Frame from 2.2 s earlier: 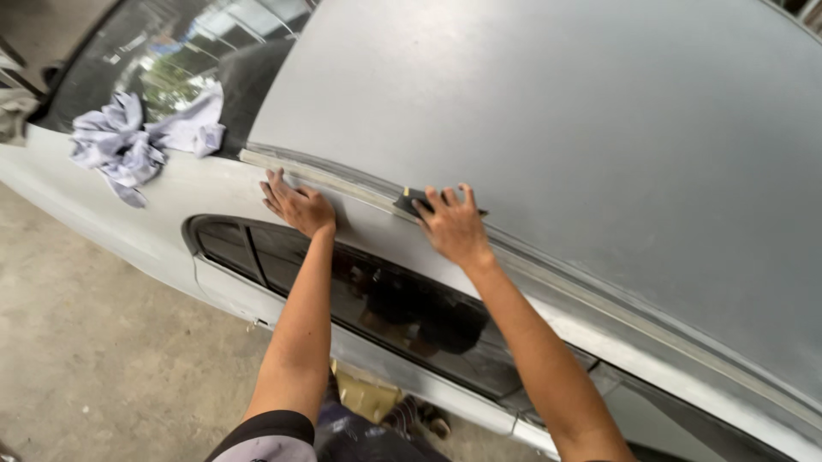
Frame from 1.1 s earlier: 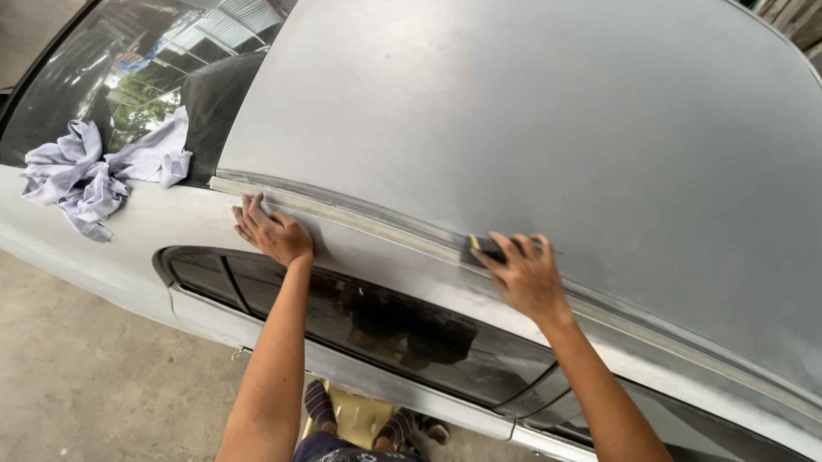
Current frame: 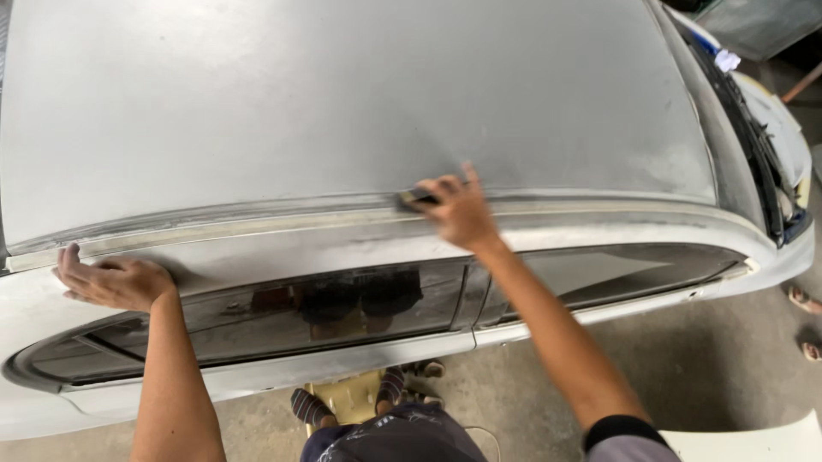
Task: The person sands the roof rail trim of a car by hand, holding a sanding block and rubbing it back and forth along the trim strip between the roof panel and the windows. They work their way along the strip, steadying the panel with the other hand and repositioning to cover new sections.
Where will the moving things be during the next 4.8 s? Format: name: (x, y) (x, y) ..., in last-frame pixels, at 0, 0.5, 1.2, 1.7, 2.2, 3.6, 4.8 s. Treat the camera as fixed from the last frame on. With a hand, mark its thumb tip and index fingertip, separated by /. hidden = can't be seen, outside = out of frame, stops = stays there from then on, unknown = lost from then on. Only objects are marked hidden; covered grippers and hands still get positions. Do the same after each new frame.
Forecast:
black sanding block with sandpaper: (421, 199) (484, 200) (482, 203) (547, 200) (572, 199) (610, 202) (662, 199)
left hand: (97, 259)/(67, 236) (315, 230)/(322, 218) (300, 229)/(311, 218) (291, 233)/(302, 218) (286, 233)/(296, 212) (501, 258)/(526, 240) (490, 271)/(518, 245)
right hand: (420, 217)/(403, 207) (463, 213)/(448, 205) (487, 216)/(477, 209) (525, 215)/(517, 211) (547, 212)/(540, 204) (601, 219)/(595, 215) (649, 213)/(640, 200)

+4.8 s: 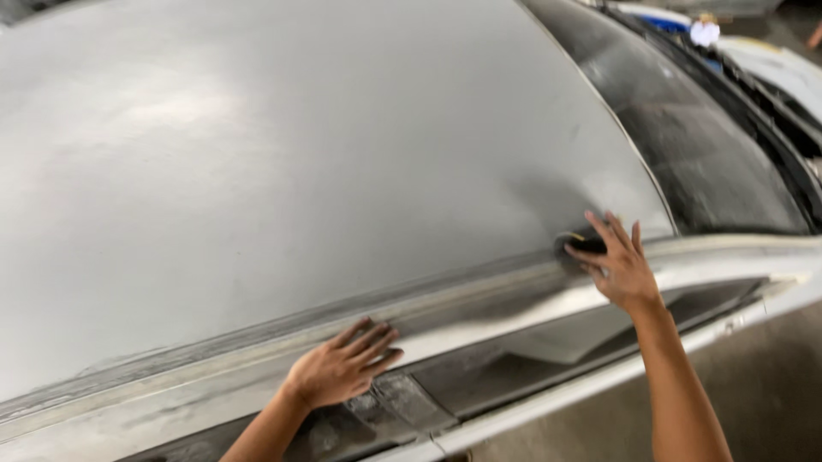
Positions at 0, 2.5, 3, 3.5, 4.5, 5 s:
black sanding block with sandpaper: (584, 246) (526, 244) (516, 227) (525, 257) (551, 261) (610, 247)
left hand: (381, 384)/(404, 348) (394, 385)/(402, 339) (380, 347)/(398, 317) (376, 361)/(388, 326) (374, 362)/(389, 332) (372, 366)/(388, 334)
right hand: (575, 265)/(561, 252) (522, 266)/(527, 241) (523, 266)/(514, 233) (540, 268)/(506, 268) (589, 274)/(551, 271) (622, 273)/(585, 257)

